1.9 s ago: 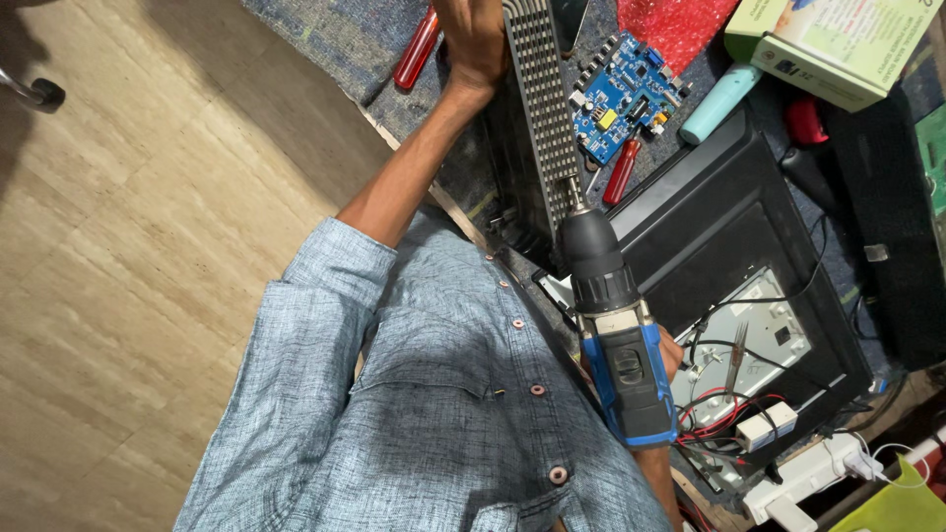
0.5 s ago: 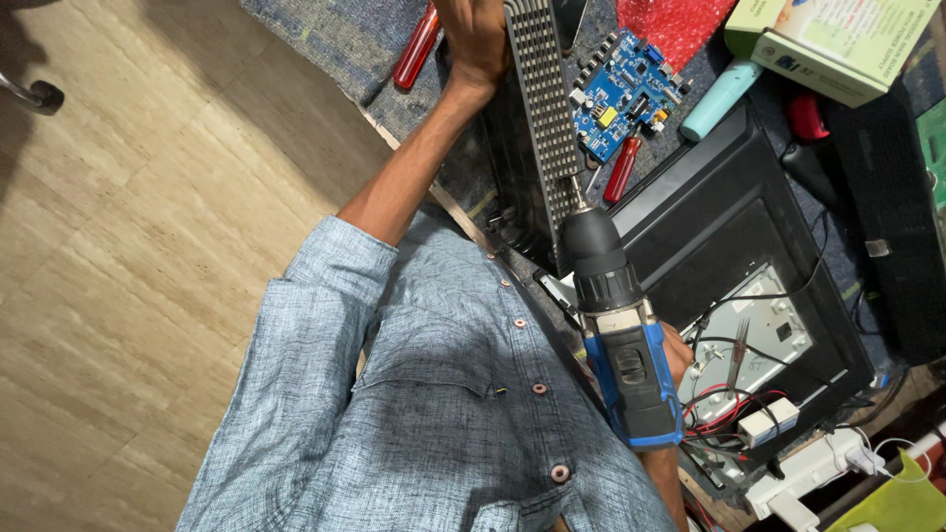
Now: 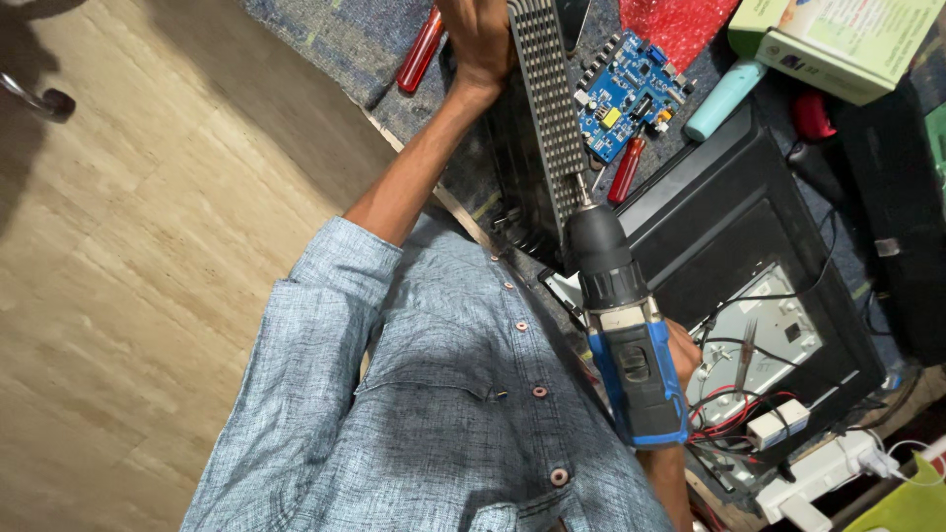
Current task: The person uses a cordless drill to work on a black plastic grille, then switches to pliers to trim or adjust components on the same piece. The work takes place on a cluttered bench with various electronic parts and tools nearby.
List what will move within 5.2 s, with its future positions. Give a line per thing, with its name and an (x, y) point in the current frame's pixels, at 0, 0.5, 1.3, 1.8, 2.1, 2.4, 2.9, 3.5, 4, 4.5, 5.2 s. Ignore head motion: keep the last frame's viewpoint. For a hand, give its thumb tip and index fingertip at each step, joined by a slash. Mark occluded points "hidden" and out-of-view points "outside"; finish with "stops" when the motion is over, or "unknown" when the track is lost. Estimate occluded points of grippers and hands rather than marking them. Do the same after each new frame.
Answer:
blue and black cordless drill: (624, 322) (616, 305) (611, 308) (624, 323) (606, 323) (611, 318) (612, 314) (611, 313) (607, 314) stops
right hand: (595, 334)/(618, 322) (591, 330)/(627, 292) (607, 324)/(632, 285) (593, 344)/(606, 331) (579, 344)/(606, 320) (577, 342)/(608, 316) (580, 337)/(610, 308) (586, 331)/(611, 308) (595, 326)/(616, 303) (592, 328)/(620, 298) (600, 321)/(621, 293)

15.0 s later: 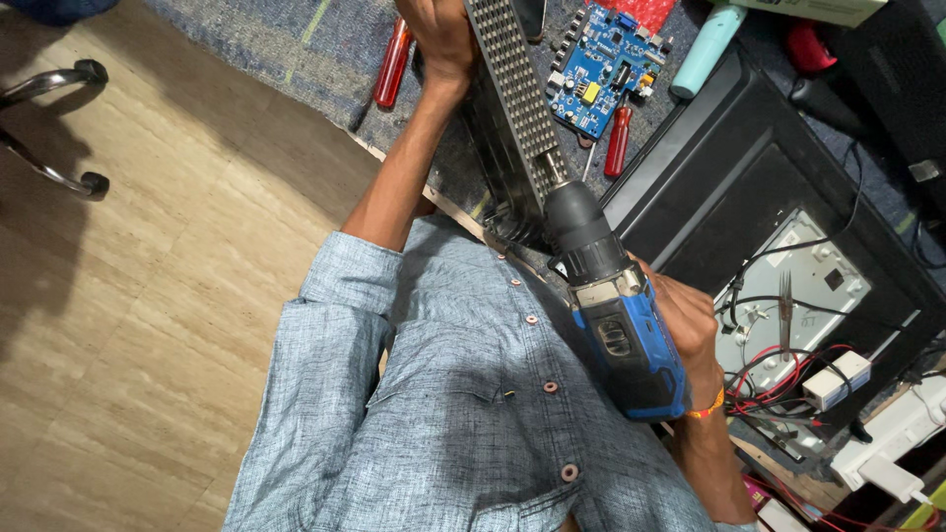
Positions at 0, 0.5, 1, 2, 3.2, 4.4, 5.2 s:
blue and black cordless drill: (603, 299) (603, 298) (603, 298) (601, 298) (635, 285) (617, 218) (604, 218)
black plastic grille panel: (507, 103) (508, 103) (508, 103) (507, 103) (514, 125) (522, 132) (518, 132)
left hand: outside/(447, 10) outside/(446, 11) outside/(446, 14) outside/(445, 17) outside outside outside
right hand: (619, 291)/(628, 256) (618, 290)/(626, 254) (619, 287)/(629, 250) (620, 291)/(628, 253) (632, 294)/(646, 282) (612, 241)/(628, 212) (609, 239)/(631, 182)

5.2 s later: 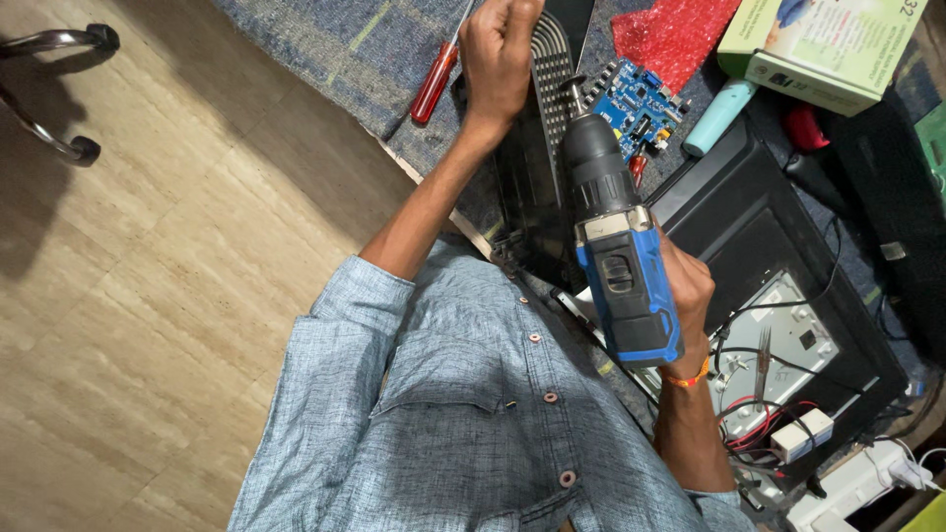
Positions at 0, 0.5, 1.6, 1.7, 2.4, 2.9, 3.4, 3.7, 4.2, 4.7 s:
blue and black cordless drill: (612, 244) (611, 240) (612, 237) (612, 239) (671, 240) (667, 149) outside outside outside outside
black plastic grille panel: (538, 154) (538, 150) (539, 148) (539, 149) (552, 155) (504, 153) (508, 123) (520, 120) (525, 132) (514, 153)
blue-handled cutting pliers: hidden hidden hidden hidden hidden (575, 198) (575, 198) (575, 198) (578, 193) (612, 222)
left hand: outside/(533, 22) (525, 2)/(517, 50) outside/(516, 48) outside/(514, 49) outside/(514, 43) outside/(465, 21) outside outside outside outside/(478, 16)
right hand: (614, 264)/(642, 213) (617, 258)/(645, 207) (619, 262)/(644, 209) (618, 261)/(645, 206) (645, 264)/(657, 247) (655, 199)/(680, 151) (657, 9)/outside outside (557, 202)/(570, 154) (587, 240)/(595, 202)

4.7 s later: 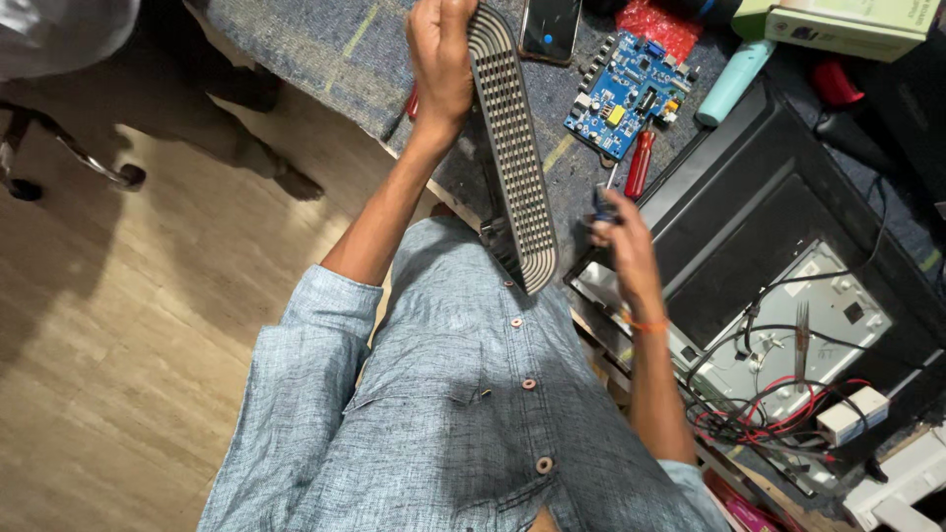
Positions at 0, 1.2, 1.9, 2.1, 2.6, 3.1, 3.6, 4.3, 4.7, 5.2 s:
black plastic grille panel: (507, 151) (519, 190) (518, 188) (518, 187) (521, 187) (529, 190) (535, 191) (535, 203) stops
blue-handled cutting pliers: (603, 210) (584, 257) (580, 255) (577, 251) (580, 250) (593, 251) (601, 240) (603, 260) stops
left hand: outside/(457, 24) (509, 37)/(489, 69) (513, 37)/(493, 67) (514, 35)/(495, 63) (516, 48)/(506, 70) (516, 48)/(504, 68) (510, 69)/(495, 94) (511, 69)/(493, 88) (510, 65)/(492, 88) (513, 61)/(487, 90)
right hand: (593, 227)/(599, 188) (604, 296)/(608, 232) (608, 297)/(619, 239) (604, 294)/(617, 236) (604, 293)/(625, 232) (613, 291)/(635, 237) (604, 280)/(626, 234) (610, 302)/(619, 250) (620, 301)/(627, 258) (626, 309)/(618, 241)

